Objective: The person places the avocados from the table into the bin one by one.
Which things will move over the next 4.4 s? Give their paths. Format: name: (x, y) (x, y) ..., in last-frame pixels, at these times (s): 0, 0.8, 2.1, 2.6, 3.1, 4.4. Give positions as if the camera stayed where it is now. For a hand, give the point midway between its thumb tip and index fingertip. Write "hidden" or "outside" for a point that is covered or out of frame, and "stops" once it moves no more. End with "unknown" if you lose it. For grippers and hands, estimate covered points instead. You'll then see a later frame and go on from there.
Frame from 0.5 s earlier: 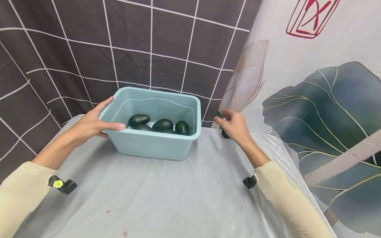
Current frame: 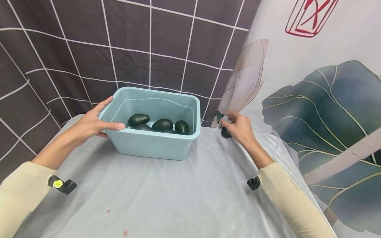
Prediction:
right hand: (227, 117) (233, 122) (230, 131) (232, 131) (233, 131) (240, 124)

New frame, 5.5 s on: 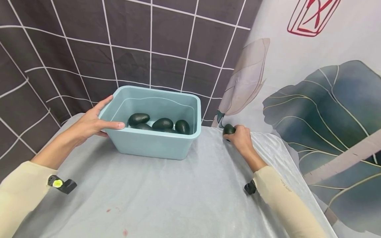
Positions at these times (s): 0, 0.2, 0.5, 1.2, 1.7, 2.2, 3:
dark green avocado: (229, 131) (231, 128) (234, 123) (230, 113) (225, 105) (218, 98) (203, 95)
right hand: (230, 135) (232, 133) (235, 125) (232, 115) (227, 107) (221, 98) (206, 96)

